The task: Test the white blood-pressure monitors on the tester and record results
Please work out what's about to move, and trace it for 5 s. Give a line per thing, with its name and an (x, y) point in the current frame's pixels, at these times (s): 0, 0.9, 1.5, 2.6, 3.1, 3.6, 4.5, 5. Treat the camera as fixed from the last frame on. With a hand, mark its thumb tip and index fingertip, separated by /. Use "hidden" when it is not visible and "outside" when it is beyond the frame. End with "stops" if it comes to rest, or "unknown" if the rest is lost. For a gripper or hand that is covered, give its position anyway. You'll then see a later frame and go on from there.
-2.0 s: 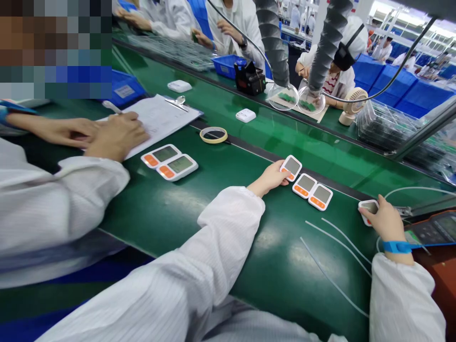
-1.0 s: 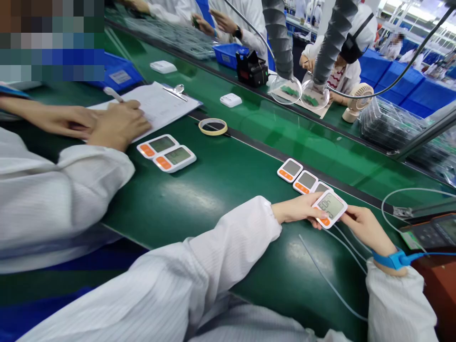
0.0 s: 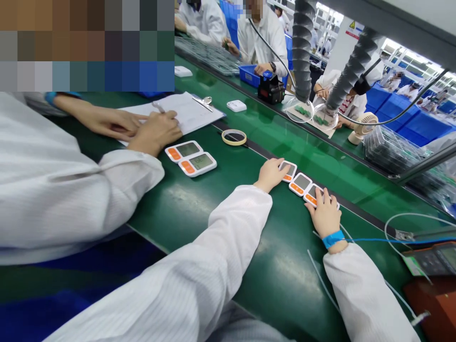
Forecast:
white blood-pressure monitor with orange buttons: (301, 183) (304, 190) (309, 179) (342, 174) (338, 160) stops
white blood-pressure monitor with orange buttons: (314, 195) (309, 140) stops
white blood-pressure monitor with orange buttons: (331, 203) (318, 148) stops
white blood-pressure monitor with orange buttons: (287, 171) (292, 181) (299, 174) (331, 165) (326, 153) stops
left hand: (289, 166)/(286, 162) (291, 162)/(293, 165) (297, 166)/(298, 168) (310, 184)/(310, 185) (308, 183)/(308, 184) stops
right hand: (308, 203)/(316, 189) (309, 180)/(315, 172) (303, 185)/(303, 173) (322, 172)/(332, 165) (337, 166)/(336, 155) outside outside outside

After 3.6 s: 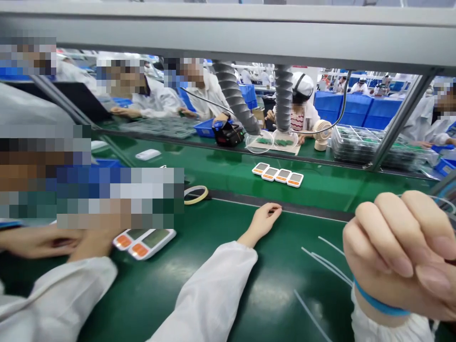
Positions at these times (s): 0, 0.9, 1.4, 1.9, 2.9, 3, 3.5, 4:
right hand: (427, 279)/(441, 261) (410, 228)/(409, 225) (441, 215)/(417, 250) unknown

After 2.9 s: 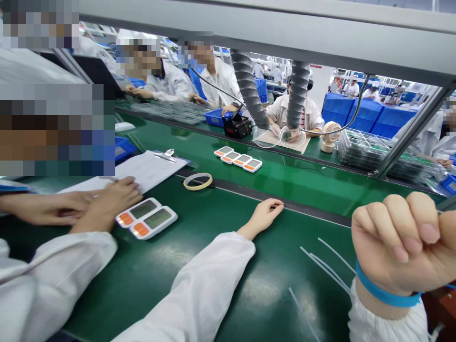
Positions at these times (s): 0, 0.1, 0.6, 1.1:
right hand: outside/(426, 248) outside/(422, 245) (449, 247)/(429, 246) (443, 252)/(423, 250)

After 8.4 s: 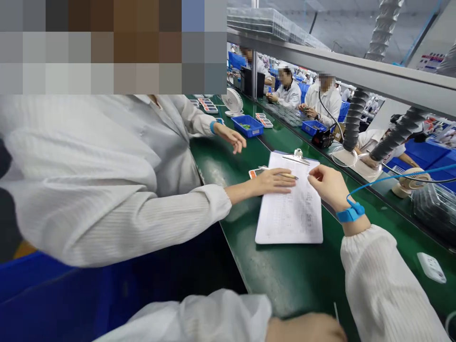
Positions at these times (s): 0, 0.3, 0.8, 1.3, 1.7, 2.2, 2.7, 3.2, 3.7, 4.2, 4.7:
blue clipboard with record sheets: (291, 201) (310, 232) (307, 232) (316, 234) (333, 233) (363, 248) (369, 267) (368, 264) (364, 265) stops
white pen with yellow grip: (289, 176) (289, 176) (306, 211) (420, 319) (403, 328) (428, 323) (434, 328) (427, 324) (420, 320) stops
left hand: (283, 176)/(293, 174) (297, 285)/(294, 289) (290, 219)/(288, 206) (315, 202)/(311, 197) (326, 201)/(326, 193) (343, 214)/(344, 205) (354, 225)/(357, 219) (352, 222)/(356, 226) (352, 224)/(358, 225) stops
right hand: (313, 176)/(311, 175) (328, 200)/(325, 197) (313, 213)/(314, 212) (405, 306)/(399, 299) (381, 322)/(377, 316) (410, 307)/(406, 302) (412, 314)/(413, 307) (406, 313)/(405, 305) (400, 311)/(397, 303) stops

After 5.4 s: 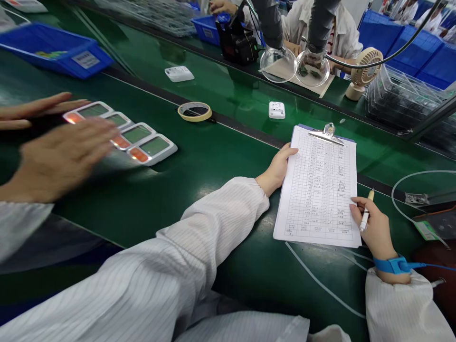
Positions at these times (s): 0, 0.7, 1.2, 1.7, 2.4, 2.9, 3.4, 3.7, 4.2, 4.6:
blue clipboard with record sheets: (319, 187) (320, 187) (330, 198) (326, 204) (327, 216) (328, 211) stops
white pen with yellow grip: (367, 211) (370, 212) (390, 213) (395, 210) (396, 216) (374, 221) (368, 260) (370, 257) (367, 252) (364, 251)
left hand: (299, 151)/(302, 145) (296, 149)/(305, 144) (299, 151)/(309, 155) (313, 165)/(315, 158) (306, 161)/(308, 159) (329, 216)/(337, 197) (348, 232)/(357, 212) (342, 216)/(353, 203) (341, 220)/(355, 208) (341, 220)/(357, 207)
right hand: (352, 207)/(351, 202) (354, 207)/(354, 201) (372, 204)/(374, 201) (376, 200)/(379, 198) (406, 211)/(385, 196) (372, 206)/(361, 199) (356, 251)/(350, 269) (343, 244)/(349, 254) (343, 238)/(349, 252) (340, 237)/(350, 254)

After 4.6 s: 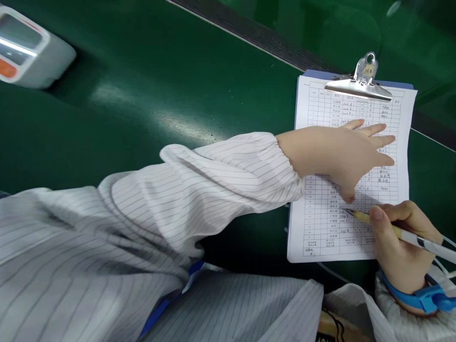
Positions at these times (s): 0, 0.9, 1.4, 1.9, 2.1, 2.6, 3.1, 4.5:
white pen with yellow grip: (405, 235) (403, 237) (403, 237) (405, 237) (406, 237) (409, 235) (408, 235) (421, 233)
left hand: (363, 179)/(390, 164) (357, 191)/(392, 168) (352, 191)/(394, 166) (356, 189)/(392, 164) (355, 190)/(394, 165) (355, 195)/(392, 163) (354, 200)/(392, 162) (360, 195)/(389, 163)
right hand: (368, 209)/(378, 231) (367, 209)/(375, 230) (369, 210)/(378, 233) (368, 208)/(380, 231) (370, 209)/(381, 233) (373, 208)/(383, 231) (372, 207)/(383, 230) (385, 205)/(394, 229)

